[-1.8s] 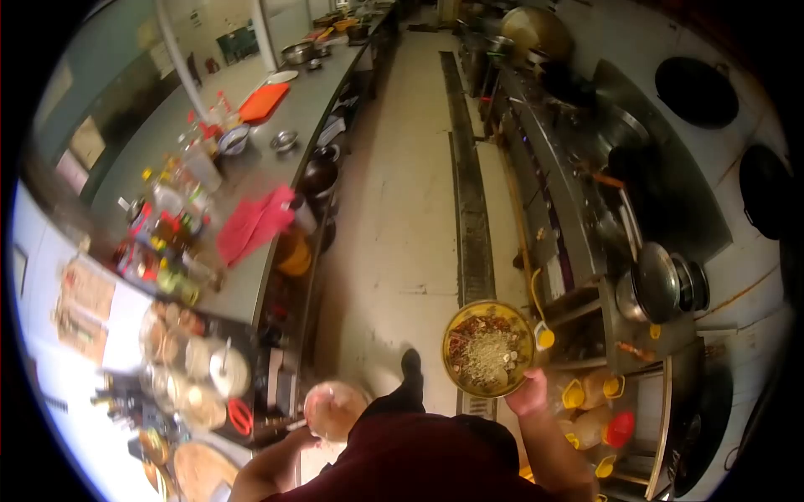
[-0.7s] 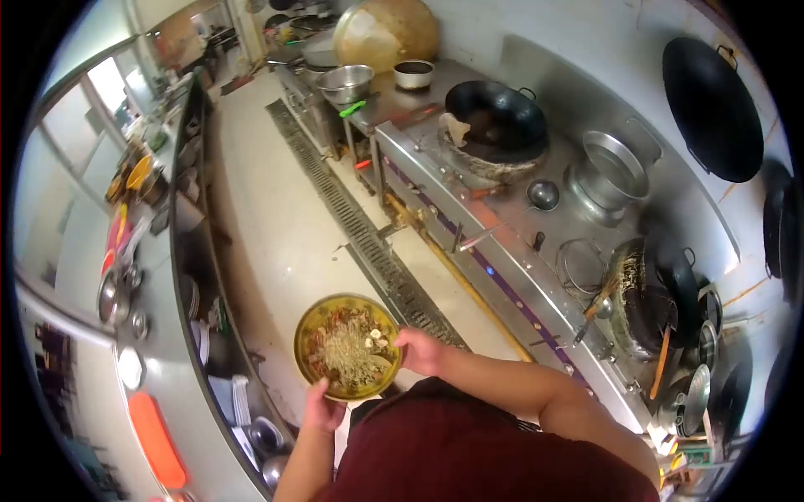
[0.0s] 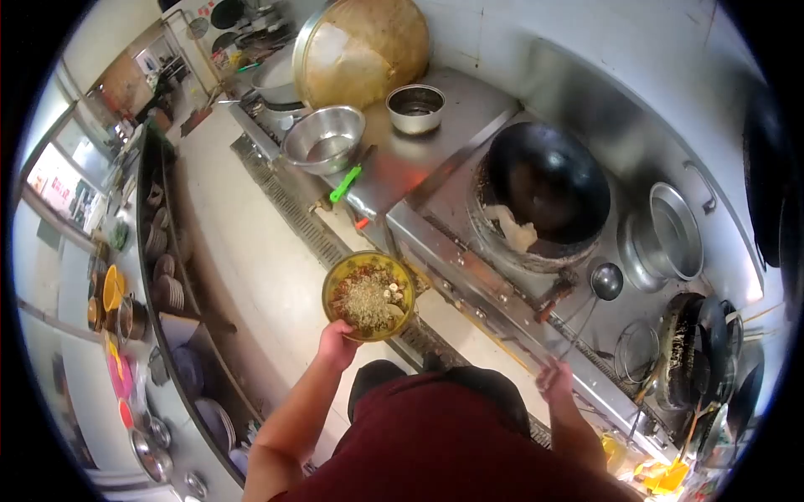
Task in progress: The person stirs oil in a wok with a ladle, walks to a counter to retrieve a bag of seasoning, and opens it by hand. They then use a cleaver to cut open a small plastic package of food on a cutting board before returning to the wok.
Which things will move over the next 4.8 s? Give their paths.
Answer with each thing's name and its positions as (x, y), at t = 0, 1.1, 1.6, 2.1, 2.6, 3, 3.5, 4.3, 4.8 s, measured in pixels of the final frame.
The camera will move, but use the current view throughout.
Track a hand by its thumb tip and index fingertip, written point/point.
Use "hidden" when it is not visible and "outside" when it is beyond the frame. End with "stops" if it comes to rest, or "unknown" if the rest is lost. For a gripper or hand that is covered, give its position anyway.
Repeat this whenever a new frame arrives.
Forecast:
yellow bowl of spices: (369, 296) (404, 195) (444, 244) (449, 241) (440, 235) (387, 221) (342, 240) (357, 245) (382, 243)
long steel ladle: (590, 309) (713, 368) (707, 363) (710, 363) (720, 368) (693, 308) (574, 213) (592, 203) (606, 249)
left hand: (348, 325)/(358, 310) (384, 212)/(392, 203) (432, 270)/(430, 250) (435, 267)/(433, 249) (422, 261)/(425, 239) (363, 239)/(370, 226) (316, 260)/(325, 248) (329, 259)/(340, 249) (355, 259)/(364, 245)
right hand: (557, 361)/(550, 360) (679, 384)/(690, 382) (693, 378)/(697, 374) (717, 377)/(716, 384) (726, 389)/(726, 392) (708, 362)/(699, 342) (568, 237)/(570, 229) (577, 278)/(592, 246) (622, 304)/(611, 279)

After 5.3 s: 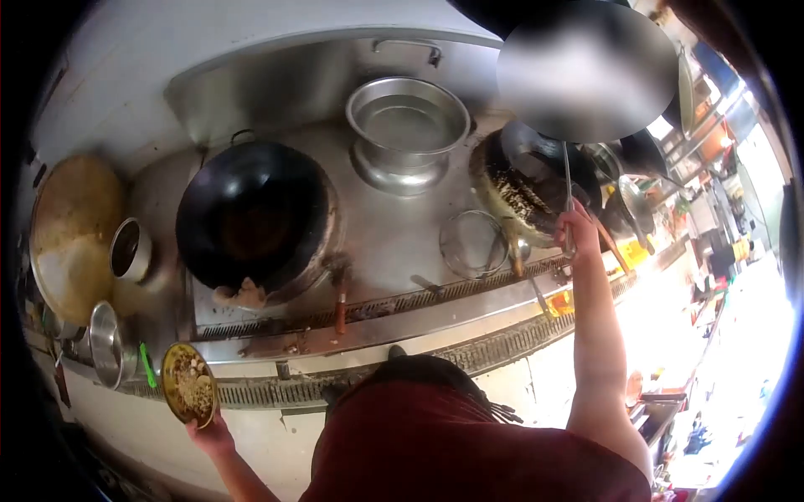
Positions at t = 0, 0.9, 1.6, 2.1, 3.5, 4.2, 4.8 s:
yellow bowl of spices: (188, 384) (201, 388) (183, 405) (164, 378) (156, 349) stops
long steel ladle: (567, 176) (563, 191) (307, 209) (287, 218) (279, 247) (282, 243) (275, 236)
left hand: (193, 421)/(186, 398) (208, 424)/(199, 400) (194, 434)/(192, 418) (176, 400)/(177, 393) (222, 377)/(227, 373) (237, 289)/(241, 289) (226, 303)/(247, 308)
right hand: (565, 213)/(563, 194) (568, 214)/(570, 215) (329, 285)/(320, 252) (315, 325)/(305, 288) (249, 304)/(267, 280) (262, 289)/(275, 266) (275, 288)/(280, 264)

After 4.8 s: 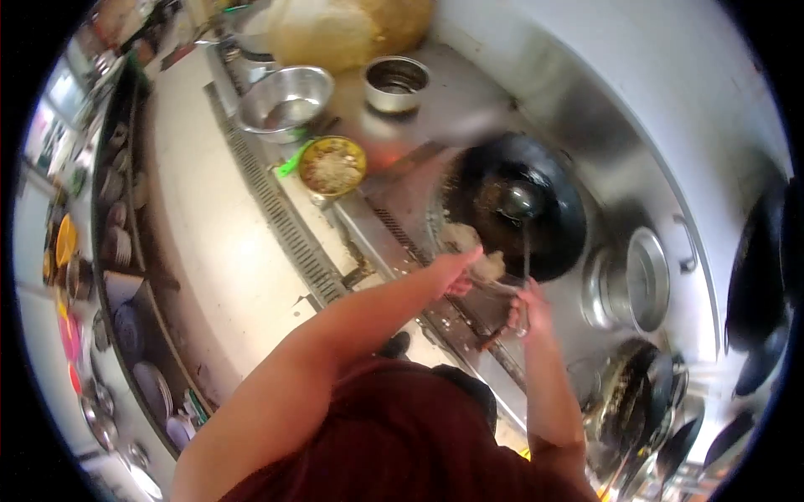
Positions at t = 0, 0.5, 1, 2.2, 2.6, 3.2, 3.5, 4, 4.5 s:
left hand: (477, 251)/(472, 266) (257, 342)/(249, 343) (243, 281)/(241, 283) (168, 237)/(169, 241) (176, 148)/(178, 154) (221, 103)/(223, 104) (227, 102)/(227, 103) (217, 85)/(217, 85) (220, 87)/(224, 90)
right hand: (520, 294)/(529, 278) (517, 324)/(529, 291) (509, 321)/(525, 308) (185, 155)/(191, 147) (184, 99)/(189, 98) (195, 79)/(198, 84) stops

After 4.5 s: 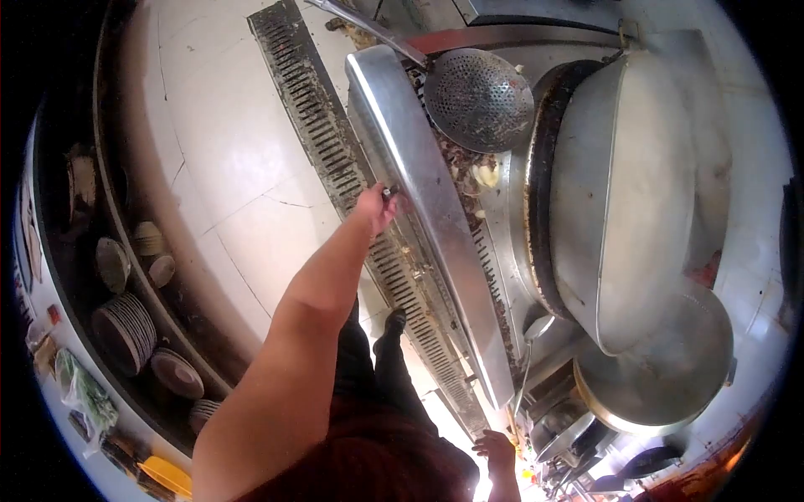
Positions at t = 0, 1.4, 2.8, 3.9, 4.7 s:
left hand: (384, 186)/(394, 194) (440, 313)/(442, 319) (377, 401)/(367, 393) (344, 449)/(335, 440) (455, 477)/(454, 470)
right hand: (487, 440)/(485, 434) (496, 456)/(495, 451) (485, 461)/(482, 460) (447, 483)/(446, 481) (453, 489)/(453, 486)

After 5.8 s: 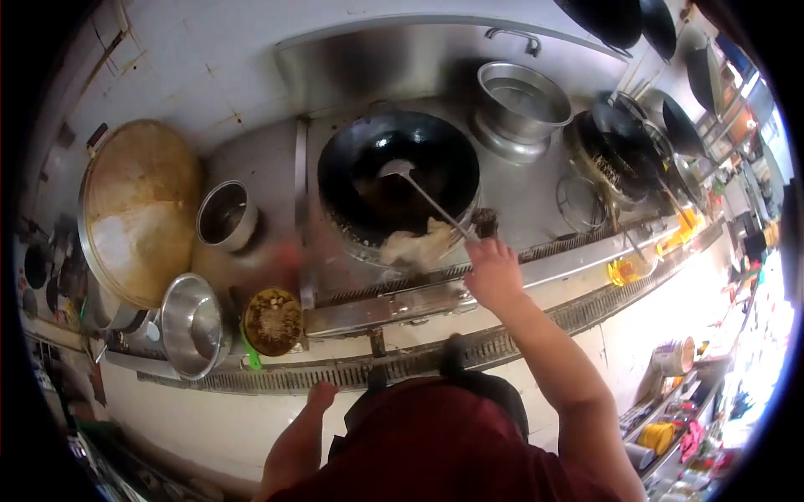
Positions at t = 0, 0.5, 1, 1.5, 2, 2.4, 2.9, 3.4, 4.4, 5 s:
long steel ladle: (431, 201) (438, 210) (429, 206) (444, 194) (449, 195) (447, 196) (448, 194) (452, 192) (456, 183) (454, 179)
left hand: (335, 393)/(335, 393) (383, 409)/(379, 406) (374, 387)/(368, 388) (394, 348)/(399, 353) (395, 326)/(400, 322) (466, 305)/(465, 305) (466, 309)/(466, 306) (469, 309)/(475, 308) (396, 385)/(395, 390) (372, 384)/(371, 386)
right hand: (474, 270)/(472, 243) (481, 253)/(473, 228) (465, 247)/(464, 223) (512, 236)/(490, 211) (531, 224)/(508, 200) (531, 224)/(508, 200) (530, 225)/(508, 201) (529, 227)/(507, 201) (513, 231)/(508, 212) (504, 241)/(498, 218)

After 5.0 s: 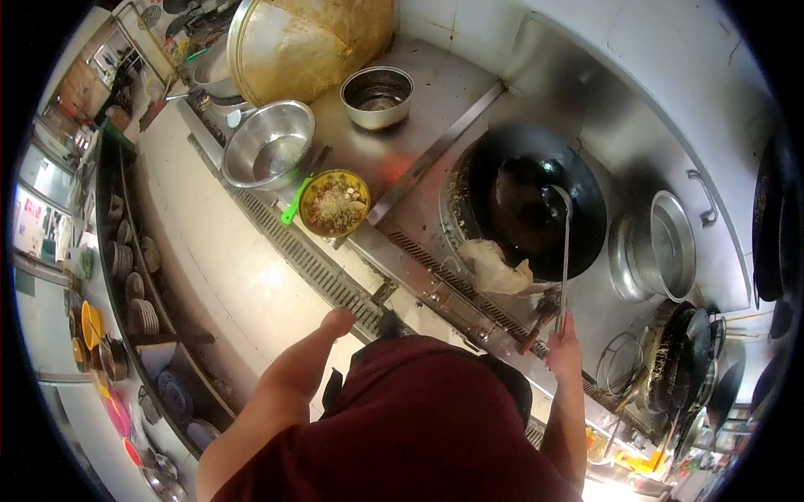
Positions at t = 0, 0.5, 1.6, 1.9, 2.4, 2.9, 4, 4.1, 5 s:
long steel ladle: (567, 248) (565, 253) (565, 251) (565, 250) (567, 254) (566, 249) (540, 245) (545, 229) (542, 240)
left hand: (352, 320)/(349, 321) (363, 330)/(362, 330) (366, 339)/(365, 338) (366, 340)/(364, 341) (365, 339)/(364, 338) (367, 338)/(366, 340) (373, 337)/(367, 333) (373, 336)/(367, 333) (364, 342)/(362, 342)
right hand: (554, 335)/(568, 314) (553, 336)/(570, 314) (554, 333)/(571, 311) (557, 335)/(572, 312) (554, 334)/(570, 313) (554, 332)/(568, 311) (539, 326)/(548, 295) (539, 313)/(550, 283) (551, 324)/(560, 288)

